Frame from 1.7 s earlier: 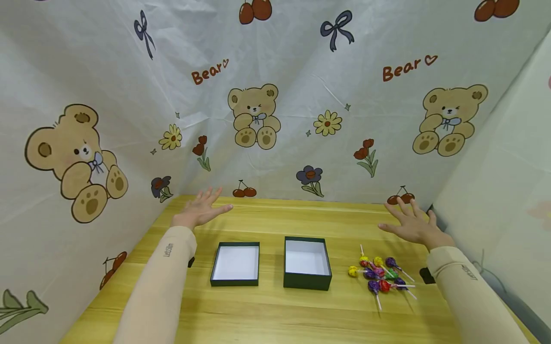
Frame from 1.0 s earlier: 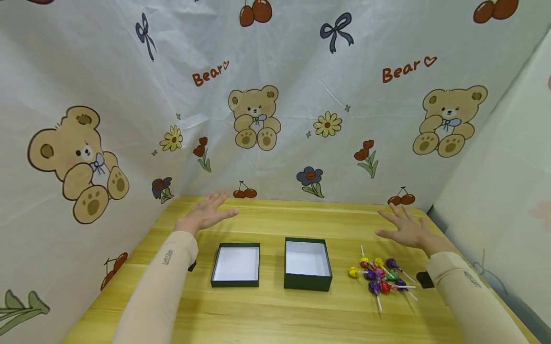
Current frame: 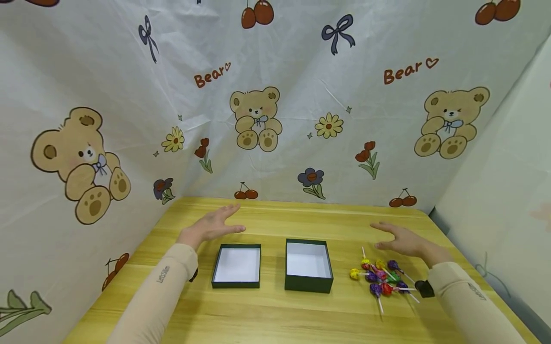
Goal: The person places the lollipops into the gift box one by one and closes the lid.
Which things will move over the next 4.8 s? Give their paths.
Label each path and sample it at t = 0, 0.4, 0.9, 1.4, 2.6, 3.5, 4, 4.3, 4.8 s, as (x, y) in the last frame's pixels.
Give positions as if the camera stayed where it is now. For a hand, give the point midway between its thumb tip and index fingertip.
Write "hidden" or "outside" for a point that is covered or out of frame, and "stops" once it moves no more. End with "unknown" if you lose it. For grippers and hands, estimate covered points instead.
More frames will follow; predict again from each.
right hand: (376, 237) (373, 243) (372, 250) (370, 256) (369, 262) stops

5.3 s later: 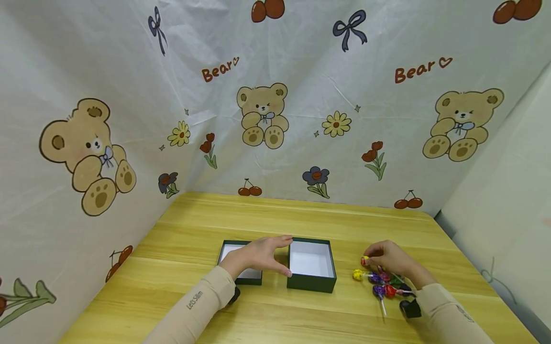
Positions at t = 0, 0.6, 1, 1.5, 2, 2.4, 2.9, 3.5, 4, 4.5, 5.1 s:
yellow and red lollipop: (365, 261) (365, 255) (363, 251) (353, 249) (342, 246) (328, 249) (310, 252) (299, 260) (296, 267) hidden hidden
right hand: (369, 261) (368, 256) (366, 251) (358, 249) (345, 247) (332, 249) (313, 253) (302, 262) (298, 269) (301, 274) (300, 277)

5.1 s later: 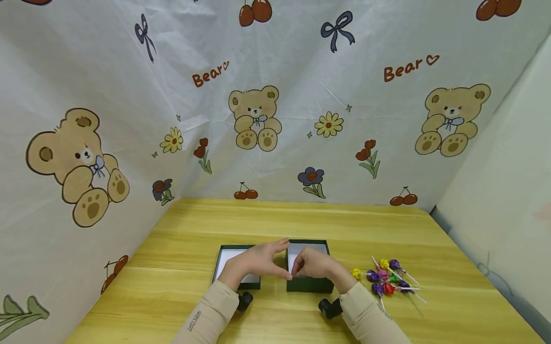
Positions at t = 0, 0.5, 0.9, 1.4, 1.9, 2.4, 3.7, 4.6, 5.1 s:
yellow and red lollipop: (356, 273) (356, 273) (356, 273) (356, 273) (356, 273) (357, 281) (348, 260) (325, 249) (306, 252)
right hand: (298, 278) (301, 273) (321, 256) (350, 258) (361, 267) (361, 276) (350, 258) (327, 249) (309, 251)

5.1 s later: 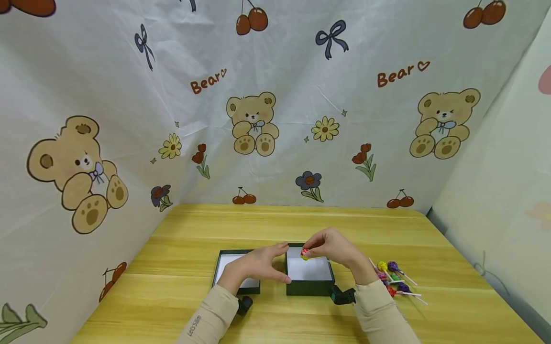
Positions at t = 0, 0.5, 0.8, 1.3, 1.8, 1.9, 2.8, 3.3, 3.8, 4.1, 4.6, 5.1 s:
yellow and red lollipop: (305, 254) (295, 262) (292, 268) (291, 274) stops
right hand: (307, 254) (297, 263) (294, 269) (294, 276) (294, 278) (294, 277) (324, 242) (373, 242) (397, 249) (400, 256) (394, 256) (396, 264)

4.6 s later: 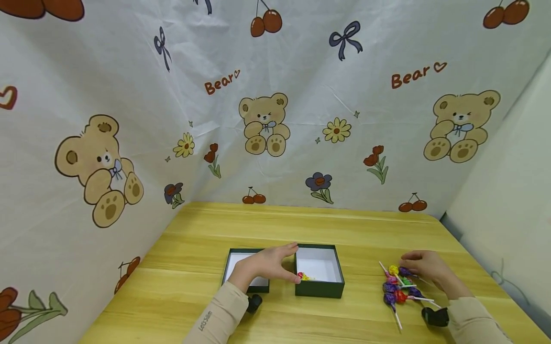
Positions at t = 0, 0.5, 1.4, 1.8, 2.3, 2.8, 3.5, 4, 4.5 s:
purple lollipop: (404, 270) (405, 270) (403, 261) (396, 254) (381, 247) (369, 243) (349, 242) (336, 241) (320, 244)
right hand: (406, 261) (407, 268) (407, 261) (399, 253) (385, 246) (372, 242) (354, 241) (340, 241) (323, 244)

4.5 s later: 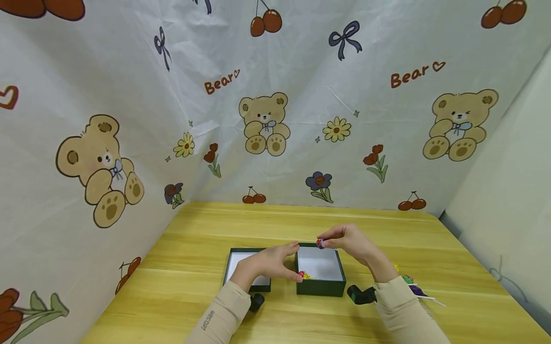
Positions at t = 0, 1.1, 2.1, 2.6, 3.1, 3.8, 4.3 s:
purple lollipop: (321, 243) (305, 259) (303, 267) stops
right hand: (324, 243) (307, 260) (304, 268) (304, 268) (306, 265) (330, 240) (368, 233)

